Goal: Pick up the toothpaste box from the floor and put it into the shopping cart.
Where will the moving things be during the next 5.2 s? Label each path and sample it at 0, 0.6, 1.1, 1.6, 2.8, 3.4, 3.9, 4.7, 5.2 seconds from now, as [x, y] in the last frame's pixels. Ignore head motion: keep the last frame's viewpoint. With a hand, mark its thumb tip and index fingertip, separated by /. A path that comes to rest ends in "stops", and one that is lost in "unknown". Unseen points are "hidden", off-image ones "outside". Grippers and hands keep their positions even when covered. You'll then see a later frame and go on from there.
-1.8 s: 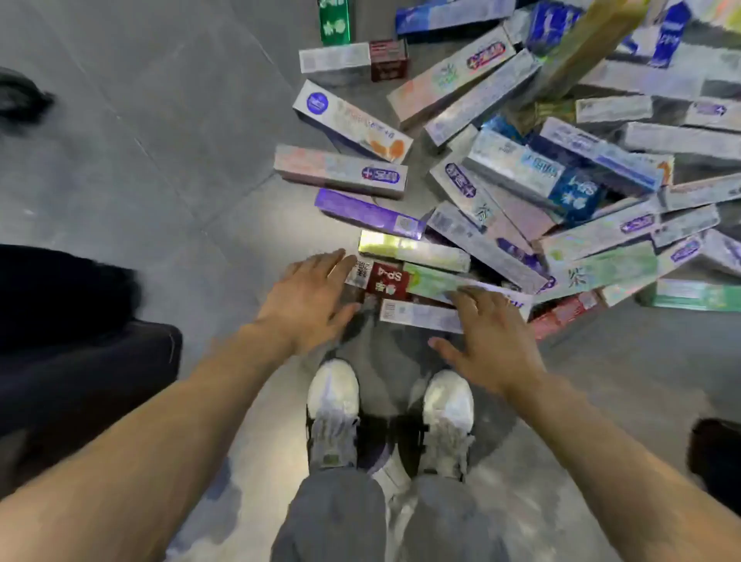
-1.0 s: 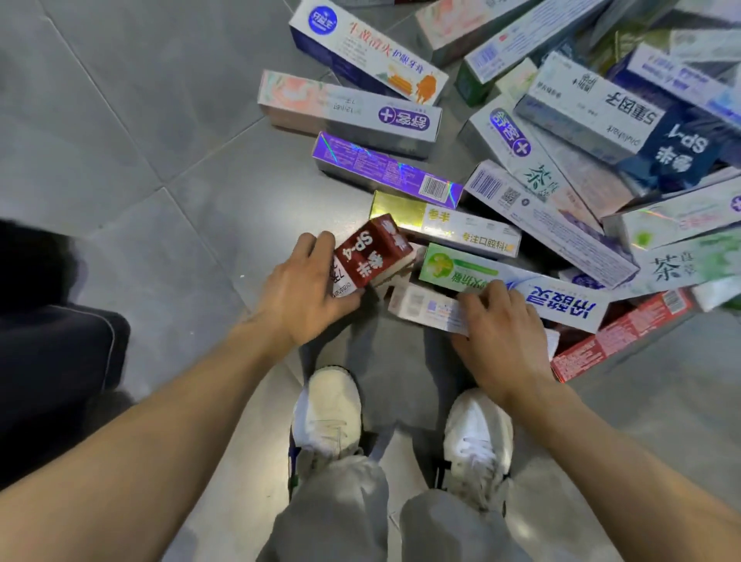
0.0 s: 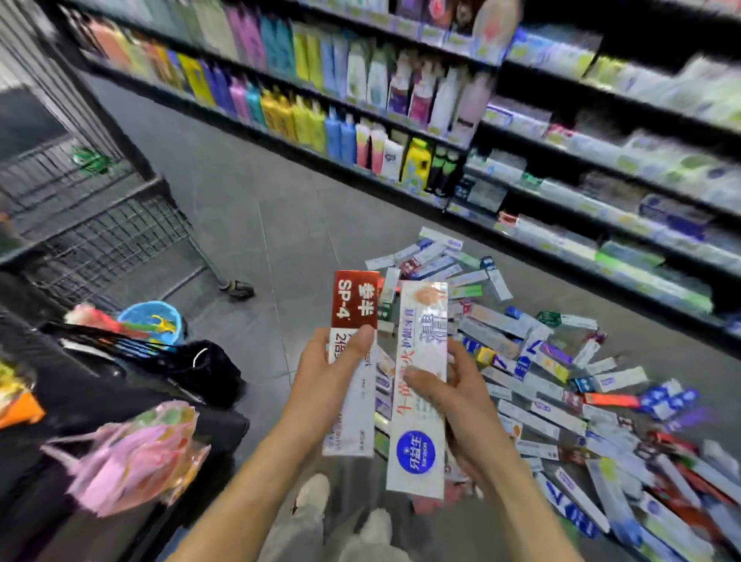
dark red and white SP-4 toothpaste box: [353, 362] [241, 178] [56, 39] outside outside [21, 218] [13, 222] stops
white toothpaste box with round blue logo and orange print: [419, 388] [340, 179] [159, 29] [51, 22] [43, 172] [58, 202] [45, 207] [35, 210] [35, 210]
left hand: [372, 330]/[361, 334] [246, 132]/[252, 153] outside/[64, 25] outside [9, 189]/outside [33, 224]/[19, 222] [31, 234]/[19, 224] [31, 227]/[15, 212] [10, 74]/outside
right hand: [404, 372]/[420, 342] [324, 150]/[336, 138] [135, 2]/[150, 5] [22, 16]/[36, 15] [37, 167]/[36, 168] [60, 201]/[65, 195] [47, 202]/[53, 201] [39, 195]/[45, 198] [40, 58]/[49, 61]

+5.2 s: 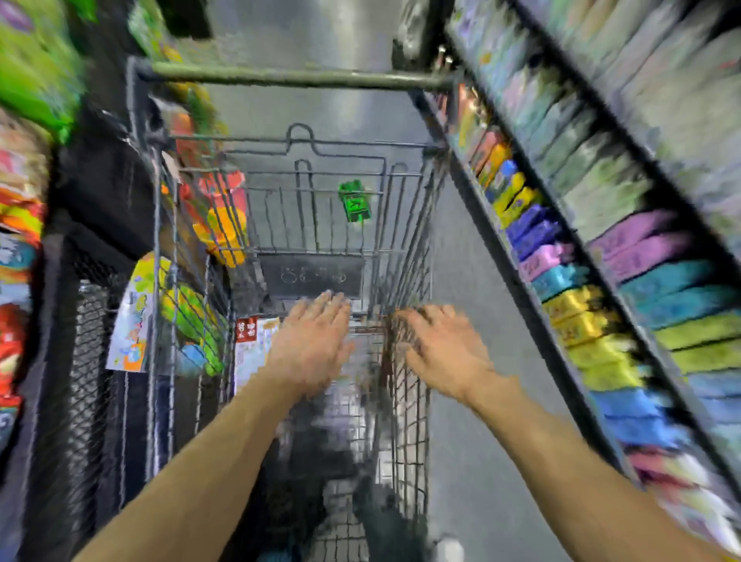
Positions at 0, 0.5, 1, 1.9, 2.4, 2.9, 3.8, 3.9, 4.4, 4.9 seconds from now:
left hand: [354, 331]/[348, 294] outside/[718, 466] outside outside outside outside outside outside outside unknown
right hand: [404, 341]/[409, 318] outside outside outside outside outside outside outside outside unknown

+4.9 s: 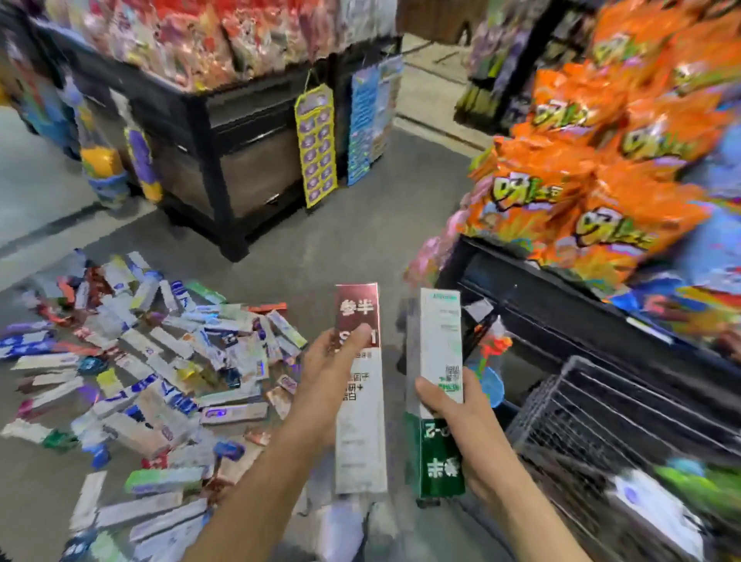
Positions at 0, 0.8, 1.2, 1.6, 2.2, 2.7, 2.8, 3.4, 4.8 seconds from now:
maroon and white SP-1 toothpaste box: [359, 388] outside outside [673, 522] [660, 542] [651, 538] stops
green and white SP-2 toothpaste box: [437, 394] outside outside outside outside outside outside outside [644, 551]
left hand: [373, 327]/[367, 331] outside outside [708, 542]/[688, 500] outside/[675, 537] [635, 543]/[654, 528] [632, 536]/[646, 525] [654, 534]/[663, 515] [603, 501]/[600, 474]
right hand: [416, 385]/[427, 368] outside outside outside outside outside outside outside [640, 542]/[660, 529]

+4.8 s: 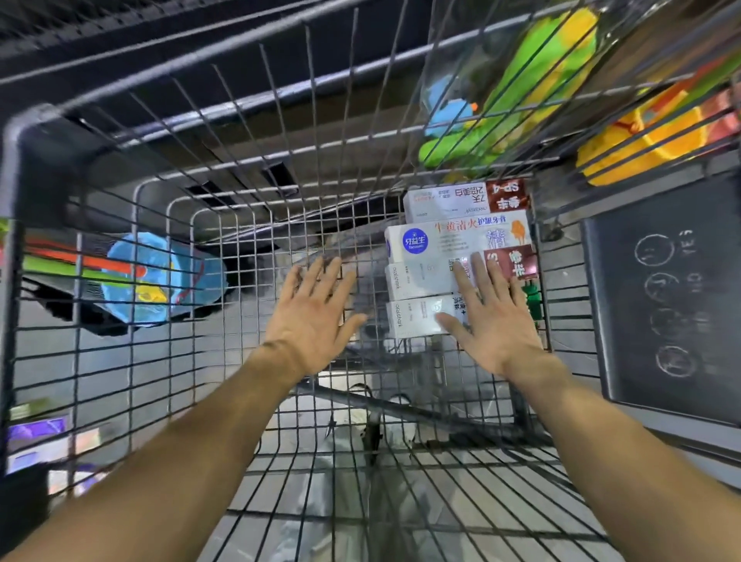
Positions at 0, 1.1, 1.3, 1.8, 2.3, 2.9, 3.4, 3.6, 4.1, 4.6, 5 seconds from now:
right hand: [441, 308]/[462, 258] outside unknown

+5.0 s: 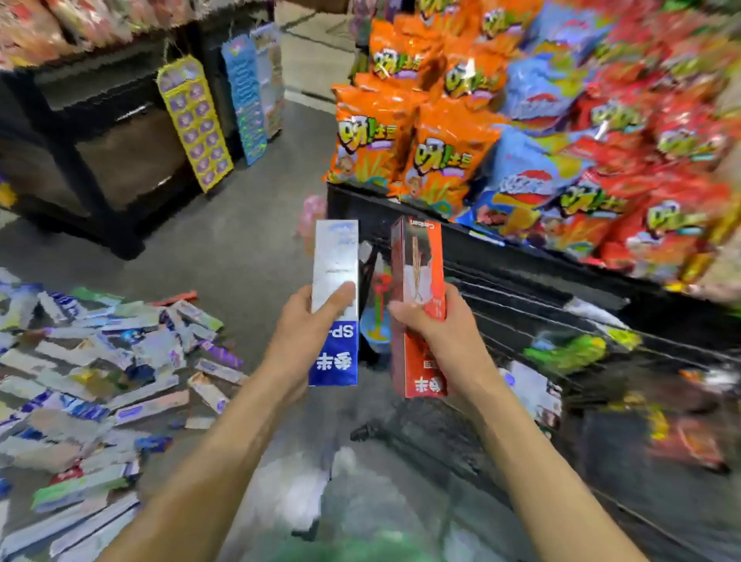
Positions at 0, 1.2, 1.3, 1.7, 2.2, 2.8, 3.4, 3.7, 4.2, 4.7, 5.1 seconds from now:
blue and white SP-4 toothpaste box: [335, 302] [531, 362] [523, 365] [495, 378] [493, 385] [506, 399] [513, 450] stops
orange-red toothpaste box with a person pictured: [419, 307] [536, 428] [526, 433] [507, 445] [505, 441] [513, 438] stops
left hand: [351, 287]/[347, 291] [517, 384]/[506, 369] [516, 384]/[496, 372] [485, 398]/[480, 383] [489, 404]/[482, 386] [496, 417]/[504, 400] [510, 465]/[516, 448] [503, 459]/[510, 441] [502, 432]/[507, 406] [518, 427]/[522, 402] [489, 377]/[473, 352]
right hand: [388, 304]/[408, 284] [552, 440]/[547, 418] [538, 441]/[532, 415] [521, 462]/[516, 434] [522, 455]/[523, 431] [530, 435]/[539, 419] [569, 429]/[579, 415] [591, 428]/[608, 414] [590, 428]/[611, 417] [597, 431]/[614, 420] [568, 395]/[572, 379]

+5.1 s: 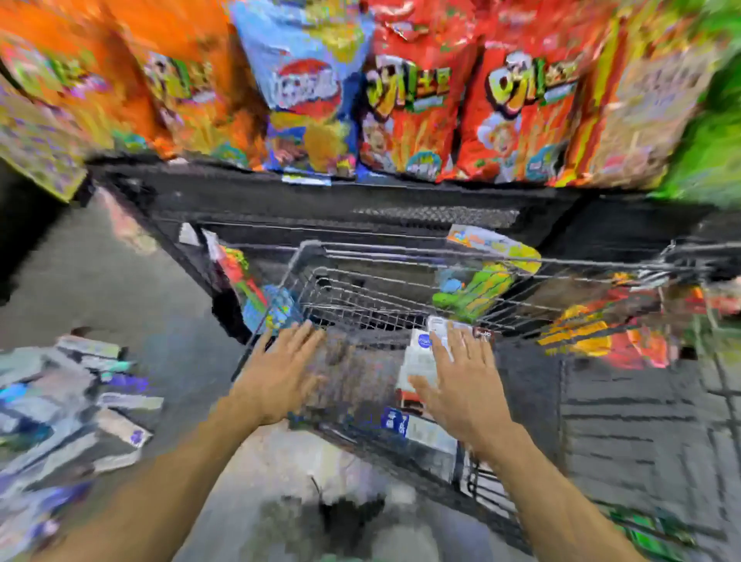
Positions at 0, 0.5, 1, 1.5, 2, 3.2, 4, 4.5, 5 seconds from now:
white iridescent toothpaste box with purple logo: hidden outside outside outside outside outside outside outside [328, 389]
gold and white SP-3 toothpaste box: hidden outside outside outside outside outside outside outside [534, 528]
left hand: [318, 376]/[310, 342] outside outside outside outside outside outside outside [335, 439]/[316, 396]
right hand: [415, 379]/[434, 348] outside outside outside outside outside outside outside [466, 520]/[529, 506]

